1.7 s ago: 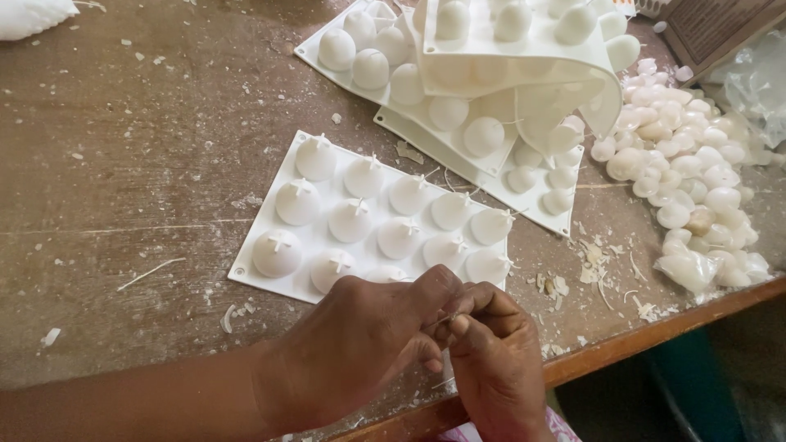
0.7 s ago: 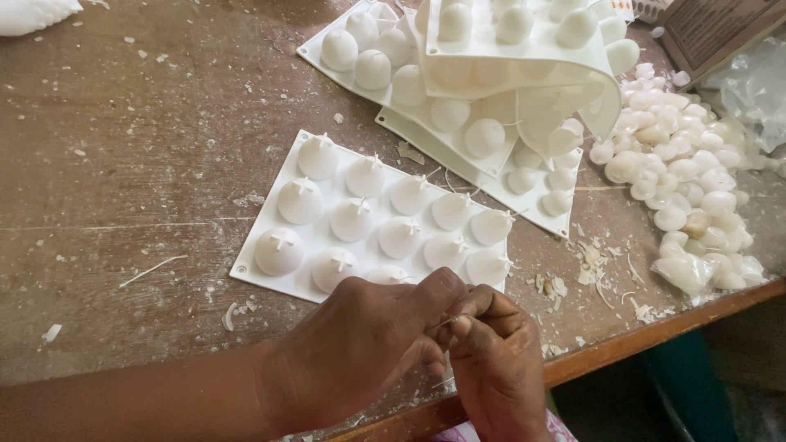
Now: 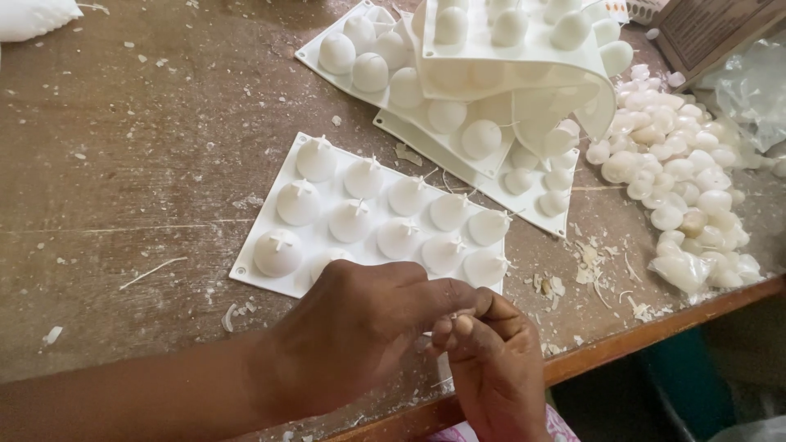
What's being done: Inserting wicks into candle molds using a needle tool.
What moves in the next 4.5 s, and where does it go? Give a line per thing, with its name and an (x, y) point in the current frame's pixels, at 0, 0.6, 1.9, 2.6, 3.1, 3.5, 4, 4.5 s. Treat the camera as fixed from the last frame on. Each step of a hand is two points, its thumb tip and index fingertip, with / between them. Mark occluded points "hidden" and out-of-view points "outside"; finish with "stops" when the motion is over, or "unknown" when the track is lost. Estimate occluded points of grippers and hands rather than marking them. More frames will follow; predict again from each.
short white wick: (452, 317) (449, 321) (445, 328) (451, 341) (447, 327) (443, 317) (444, 314) (445, 331)
left hand: (451, 324)/(474, 290) (432, 325)/(447, 309) (439, 321)/(430, 305) (440, 330)/(446, 275) (446, 335)/(446, 281) (444, 333)/(445, 284) (445, 334)/(445, 286) (436, 334)/(444, 285)
right hand: (466, 317)/(460, 313) (460, 325)/(460, 319) (459, 320)/(442, 311) (462, 314)/(456, 313) (459, 312)/(450, 309) (456, 313)/(451, 308) (456, 317)/(450, 309) (465, 311)/(458, 305)

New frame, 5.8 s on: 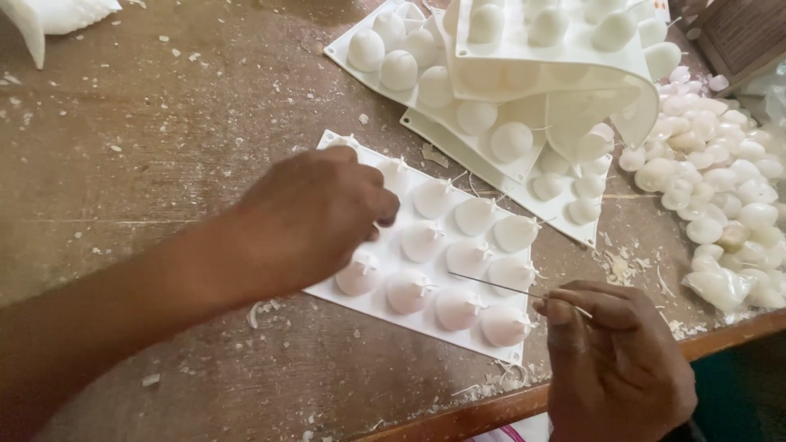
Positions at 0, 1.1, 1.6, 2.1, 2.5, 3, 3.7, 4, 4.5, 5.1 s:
white silicone mold with fifteen pointed cavities: (421, 243) (408, 243) (401, 234) (434, 225) (460, 212) (472, 208) (466, 210) (460, 212) (472, 211) (472, 226)
thin metal needle: (495, 285) (401, 268) (384, 248) (394, 178) (386, 149) (396, 148) (409, 146) (403, 149) (383, 166) (409, 196)
short white wick: (577, 308) hidden hidden (404, 142) (404, 142) (404, 142) (421, 139) (416, 142) (385, 145) (408, 180)
left hand: (375, 241)/(377, 229) (341, 263)/(345, 255) (352, 256)/(345, 246) (383, 184)/(379, 190) (388, 181)/(395, 186) (399, 180)/(402, 183) (413, 149)/(398, 144) (405, 153)/(400, 152) (394, 157)/(398, 159) (418, 193)/(414, 195)
right hand: (557, 293)/(554, 299) (442, 265)/(453, 268) (401, 248)/(407, 233) (409, 291)/(403, 268) (412, 254)/(430, 234) (414, 255)/(435, 234) (410, 267)/(428, 239) (409, 272)/(426, 245) (430, 260)/(439, 240) (442, 270)/(445, 252)

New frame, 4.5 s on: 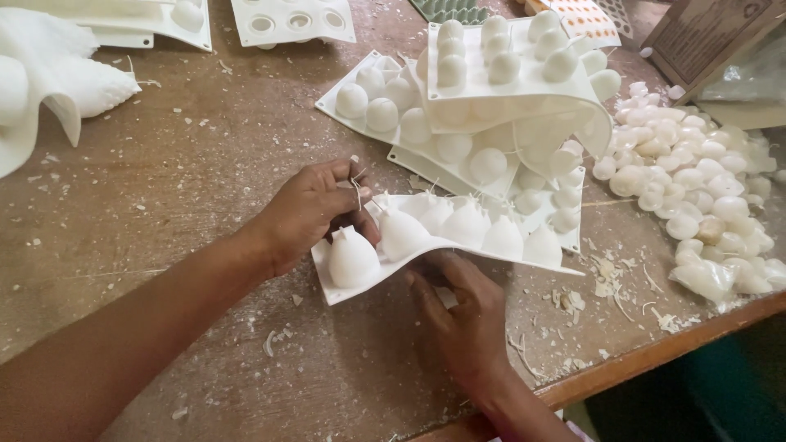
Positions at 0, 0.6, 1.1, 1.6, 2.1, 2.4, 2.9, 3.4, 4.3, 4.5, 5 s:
white silicone mold with fifteen pointed cavities: (445, 230) (447, 243) (447, 242) (437, 246) (432, 250) (428, 253) stops
thin metal needle: (359, 199) (385, 223) (402, 217) (427, 278) (449, 331) (494, 347) (472, 333) (422, 263) (449, 344) (451, 313) (422, 339)
short white wick: (357, 180) (381, 208) (391, 218) (400, 229) (407, 242) (399, 270) hidden hidden (411, 298) stops
short white wick: hidden hidden hidden hidden (510, 330) (510, 330) (510, 330) (510, 330) (497, 337) (475, 344) (519, 331)
left hand: (368, 190)/(372, 191) (392, 219)/(390, 221) (401, 245)/(389, 237) (393, 243)/(388, 245) (399, 257)/(392, 255) (389, 268)/(379, 265) (469, 323)/(473, 311) (413, 286)/(426, 280) (443, 367)/(454, 352) (466, 364)/(465, 342) (434, 386)/(410, 387)
right hand: (411, 278)/(417, 259) (424, 286)/(425, 270) (429, 278)/(432, 258) (428, 306)/(423, 297) (467, 355)/(471, 349) (548, 385)/(553, 376) (489, 360)/(494, 355) (577, 330)/(582, 320) (513, 343)/(516, 327) (485, 361)/(486, 338) (536, 318)/(542, 313)

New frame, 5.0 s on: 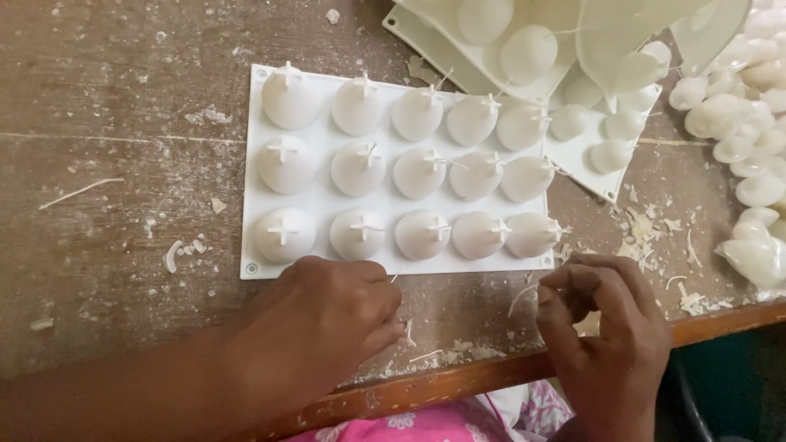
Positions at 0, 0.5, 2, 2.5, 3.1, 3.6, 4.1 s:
thin metal needle: (395, 277) (432, 295) (433, 280) (442, 297) (442, 289) stops
short white wick: (521, 297) hidden (455, 349) (449, 355) (435, 335) (428, 340) (459, 312)
left hand: (395, 337)/(367, 329) (438, 362)/(442, 340) (427, 361)/(428, 339) (428, 376)/(425, 352) (415, 360)/(423, 334) (428, 365)/(422, 341) (386, 342)/(432, 322)
right hand: (548, 287)/(558, 282) (456, 339)/(460, 331) (462, 356)/(468, 352) (477, 334)/(444, 329) (449, 341)/(444, 331) (445, 344)/(437, 327) (477, 319)/(477, 310)

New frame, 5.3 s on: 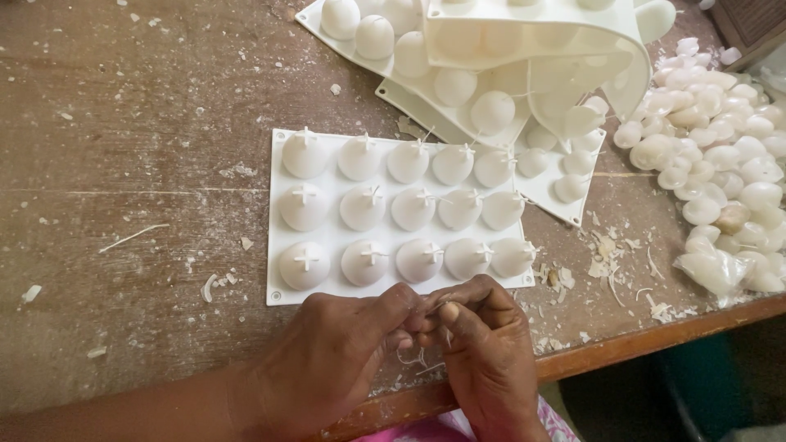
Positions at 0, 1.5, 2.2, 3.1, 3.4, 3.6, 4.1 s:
thin metal needle: (429, 311) (429, 310) (433, 309) (427, 294) (419, 308) (414, 318) (410, 272)
short white wick: (445, 302) (446, 319) (451, 309) (432, 309) (437, 311) (428, 325) (463, 280)
left hand: (394, 336)/(413, 311) (392, 334)/(411, 315) (394, 345)/(419, 301) (375, 344)/(402, 283) (369, 340)/(404, 276) (371, 339)/(399, 283) (280, 255)/(284, 242)
right hand: (452, 307)/(451, 305) (452, 306)/(447, 305) (466, 292)/(453, 289) (456, 298)/(444, 303) (468, 302)/(455, 275) (438, 317)/(433, 307) (475, 272)/(483, 273)

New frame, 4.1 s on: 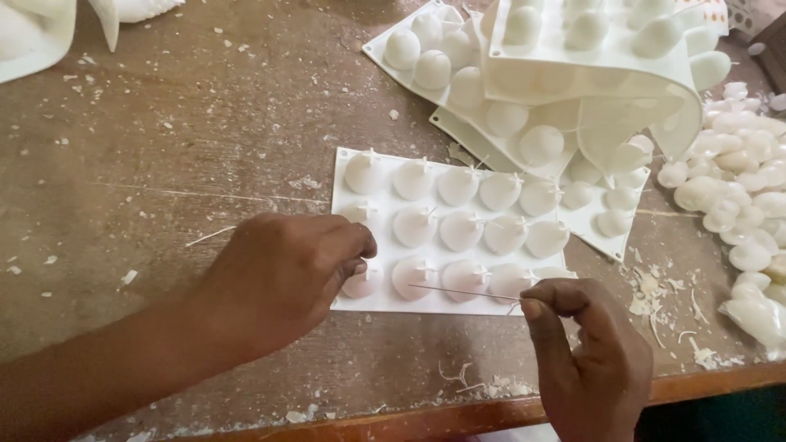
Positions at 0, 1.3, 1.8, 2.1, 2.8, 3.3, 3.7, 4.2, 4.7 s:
white silicone mold with fifteen pointed cavities: (457, 232) (445, 235) (442, 235) (446, 235) (448, 237) (448, 238) (452, 239) (460, 242) (439, 264)
thin metal needle: (464, 292) (404, 276) (364, 272) (375, 254) (385, 261) (382, 259) (383, 246) (432, 202) (451, 250)
short white wick: (515, 306) hidden hidden (386, 265) (413, 265) hidden hidden hidden hidden
left hand: (350, 264)/(354, 252) (347, 275)/(332, 275) (355, 270)/(338, 268) (356, 280)/(337, 265) (354, 277)/(343, 265) (355, 277)/(346, 266) (360, 267)/(347, 260) (382, 265)/(395, 226) (375, 312)/(394, 298)
right hand: (529, 299)/(536, 301) (453, 271)/(457, 273) (402, 279)/(375, 256) (467, 276)/(470, 270) (413, 257)/(410, 242) (416, 265)/(408, 243) (387, 323)/(381, 298) (413, 294)/(419, 286) (472, 254)/(465, 265)

